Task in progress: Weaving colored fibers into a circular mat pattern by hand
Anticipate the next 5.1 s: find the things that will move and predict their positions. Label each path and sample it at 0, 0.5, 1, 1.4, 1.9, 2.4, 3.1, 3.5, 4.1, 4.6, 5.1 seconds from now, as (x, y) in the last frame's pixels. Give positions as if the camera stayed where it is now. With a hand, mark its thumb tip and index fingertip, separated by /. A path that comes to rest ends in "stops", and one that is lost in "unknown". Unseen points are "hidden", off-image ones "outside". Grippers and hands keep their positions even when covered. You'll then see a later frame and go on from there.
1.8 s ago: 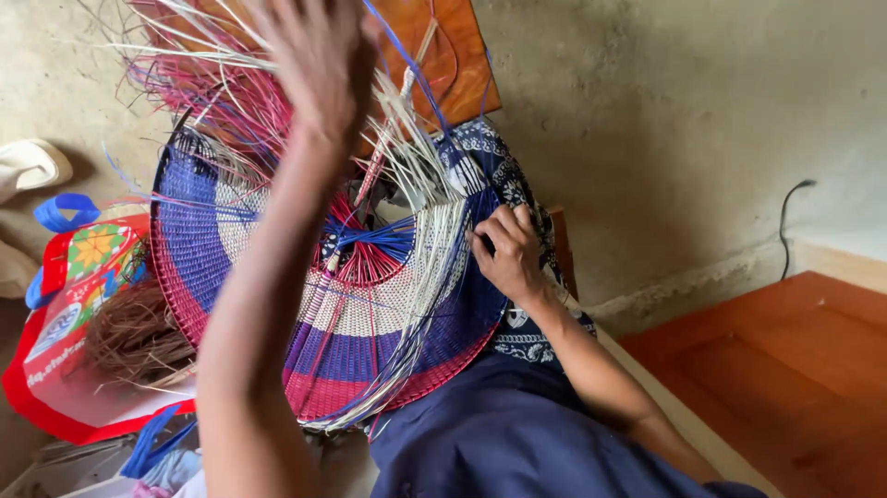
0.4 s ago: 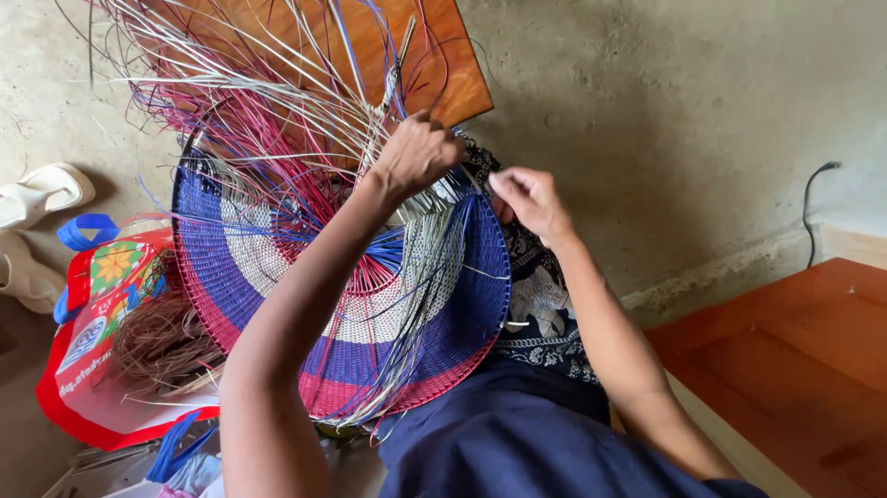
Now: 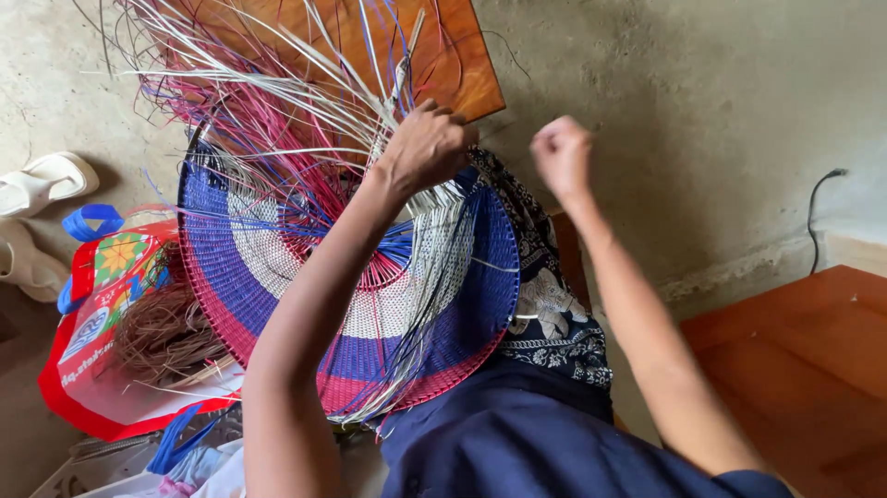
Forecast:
round striped woven mat: (351, 263) (349, 266) (346, 274) (347, 283) (358, 272) (352, 257) (346, 269) (366, 274) (355, 279) (344, 282) (351, 276)
left hand: (466, 155)/(456, 148) (478, 275)/(475, 263) (487, 219)/(496, 197) (519, 315)/(532, 257) (462, 326)/(421, 288) (381, 416)/(377, 402) (459, 220)/(466, 216) (476, 186)/(475, 175) (484, 203)/(485, 200) (489, 205)/(490, 204) (499, 195)/(495, 187)
right hand: (546, 137)/(539, 139) (647, 131)/(654, 123) (490, 250)/(492, 254) (518, 230)/(516, 240) (427, 299)/(422, 279) (416, 341)/(410, 317) (510, 199)/(507, 181) (507, 222)/(504, 203) (497, 185)/(499, 208) (506, 191)/(507, 197) (525, 181)/(521, 184)

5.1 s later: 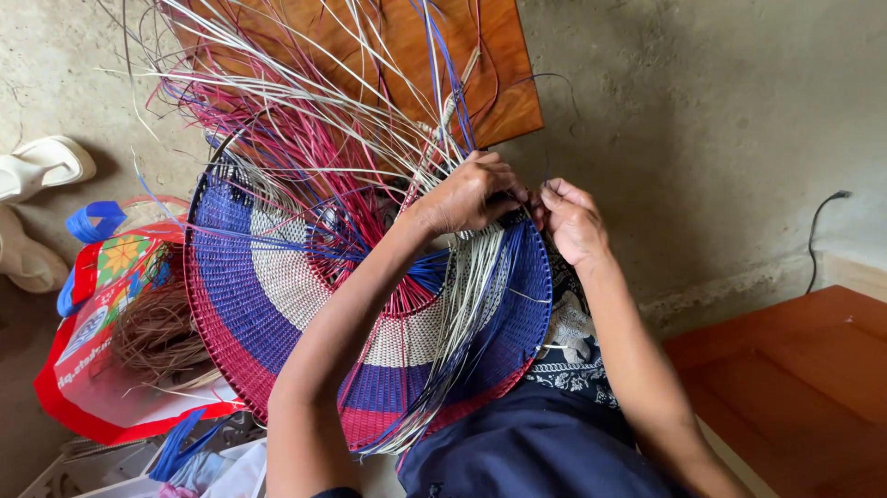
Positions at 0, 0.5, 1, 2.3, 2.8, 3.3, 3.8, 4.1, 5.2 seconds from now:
round striped woven mat: (366, 289) (359, 288) (354, 291) (354, 293) (356, 291) (358, 290) (358, 287) (358, 292) (387, 277)
left hand: (520, 209)/(516, 201) (515, 217)/(508, 204) (512, 220)/(506, 202) (495, 198)/(481, 185) (505, 209)/(499, 190) (507, 213)/(495, 194) (521, 217)/(515, 193) (526, 221)/(515, 217) (424, 273)/(422, 275)
right hand: (542, 192)/(538, 194) (485, 241)/(483, 248) (530, 220)/(527, 197) (515, 245)/(496, 247) (538, 177)/(531, 185) (535, 178)/(528, 198) (608, 149)/(591, 155) (534, 220)/(540, 192) (551, 172)/(544, 169)

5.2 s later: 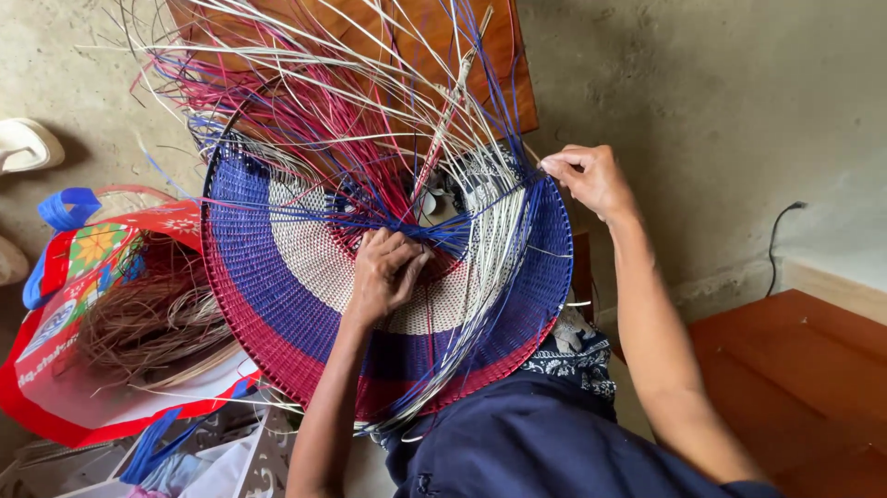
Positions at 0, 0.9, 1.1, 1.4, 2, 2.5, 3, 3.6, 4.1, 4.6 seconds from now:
left hand: (426, 254)/(423, 257) (421, 242)/(419, 248) (417, 238)/(419, 243) (412, 219)/(412, 223) (441, 163)/(412, 144) (454, 191)/(456, 187) (394, 256)/(399, 255) (415, 223)/(412, 226) (446, 204)/(438, 207) (439, 210)/(439, 219)
right hand: (547, 165)/(540, 162) (514, 195)/(507, 187) (473, 212)/(463, 195) (472, 204)/(465, 203) (479, 181)/(478, 188) (477, 191)/(483, 200) (481, 200)/(470, 182) (476, 170)/(479, 175) (474, 181)/(477, 181) (467, 156)/(467, 148)

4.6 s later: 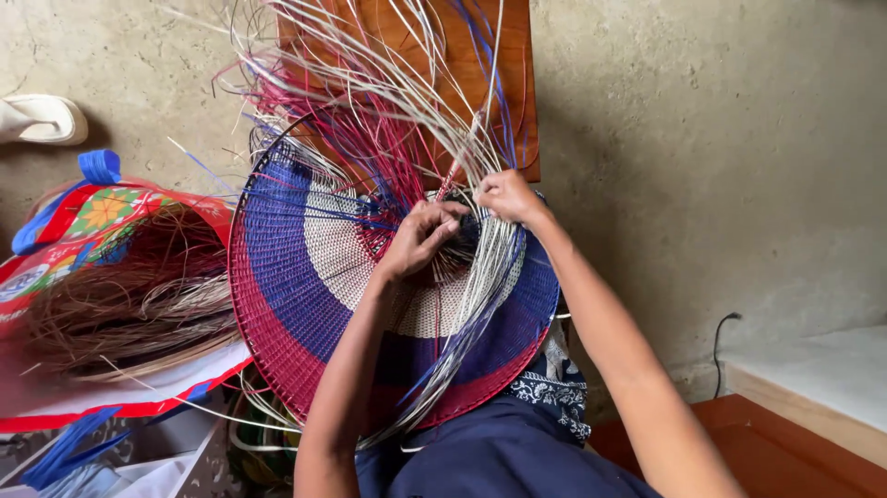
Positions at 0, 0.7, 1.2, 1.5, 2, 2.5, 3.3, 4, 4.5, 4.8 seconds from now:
round striped woven mat: (394, 268) (394, 269) (394, 265) (399, 265) (401, 265) (408, 262) (399, 265) (400, 263) (409, 251) (409, 251)
left hand: (459, 225)/(455, 235) (459, 238)/(452, 243) (461, 249)/(455, 250) (431, 258)/(427, 256) (365, 278)/(362, 274) (361, 273)/(356, 274) (373, 251)/(359, 235) (397, 247)/(395, 250) (403, 239)/(395, 234) (405, 242)/(403, 238)
right hand: (477, 200)/(477, 195) (544, 235)/(542, 207) (543, 227)/(543, 203) (547, 222)/(554, 183) (547, 218)/(556, 179) (507, 213)/(487, 199) (427, 248)/(411, 240) (422, 250)/(404, 239) (434, 260)/(424, 234) (426, 243)/(416, 225)

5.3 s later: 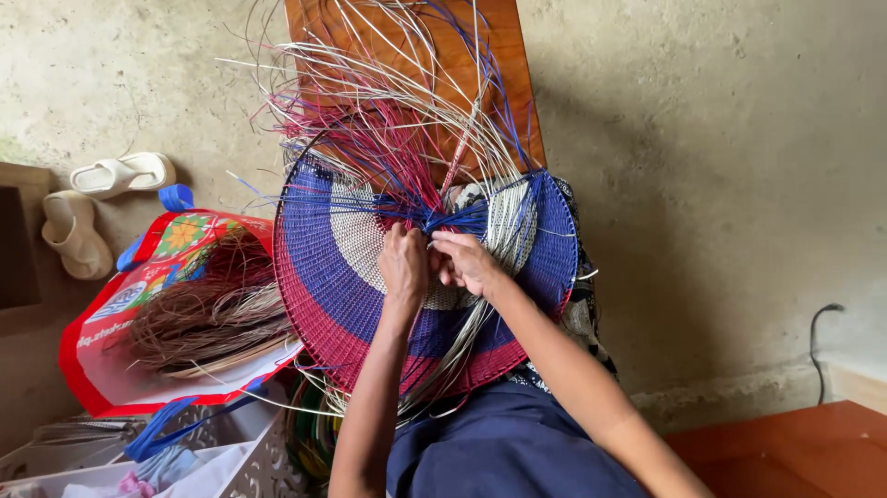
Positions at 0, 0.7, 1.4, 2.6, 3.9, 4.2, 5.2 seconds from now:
left hand: (421, 241)/(416, 242) (413, 229)/(410, 239) (413, 233)/(413, 241) (427, 240)/(424, 243) (389, 276)/(391, 274) (376, 277)/(378, 275) (428, 258)/(430, 256)
right hand: (435, 240)/(432, 232) (438, 248)/(438, 235) (440, 249)/(440, 237) (453, 247)/(445, 239) (444, 248)/(430, 226) (444, 249)/(425, 238) (445, 256)/(426, 244)

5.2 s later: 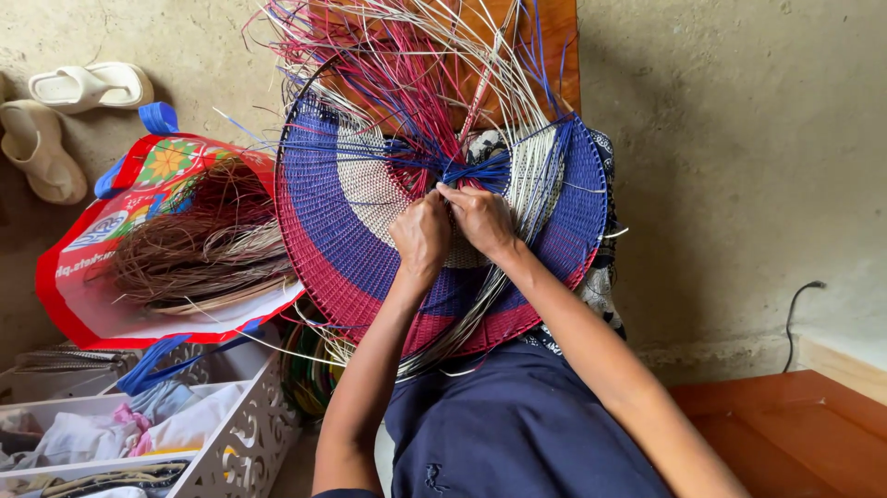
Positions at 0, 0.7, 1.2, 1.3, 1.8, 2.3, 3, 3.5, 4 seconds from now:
left hand: (436, 203)/(436, 201) (440, 210)/(440, 206) (447, 218)/(449, 222) (447, 220)/(447, 228) (448, 213)/(446, 199) (450, 217)/(450, 206) (452, 211)/(452, 202) (443, 212)/(443, 201) (442, 211)/(442, 200)
right hand: (454, 202)/(434, 187) (459, 194)/(453, 188) (448, 208)/(450, 203) (449, 210)/(451, 207) (458, 201)/(460, 204) (464, 224)/(465, 211) (506, 197)/(506, 213) (488, 218)/(494, 233) (494, 216)/(499, 233)

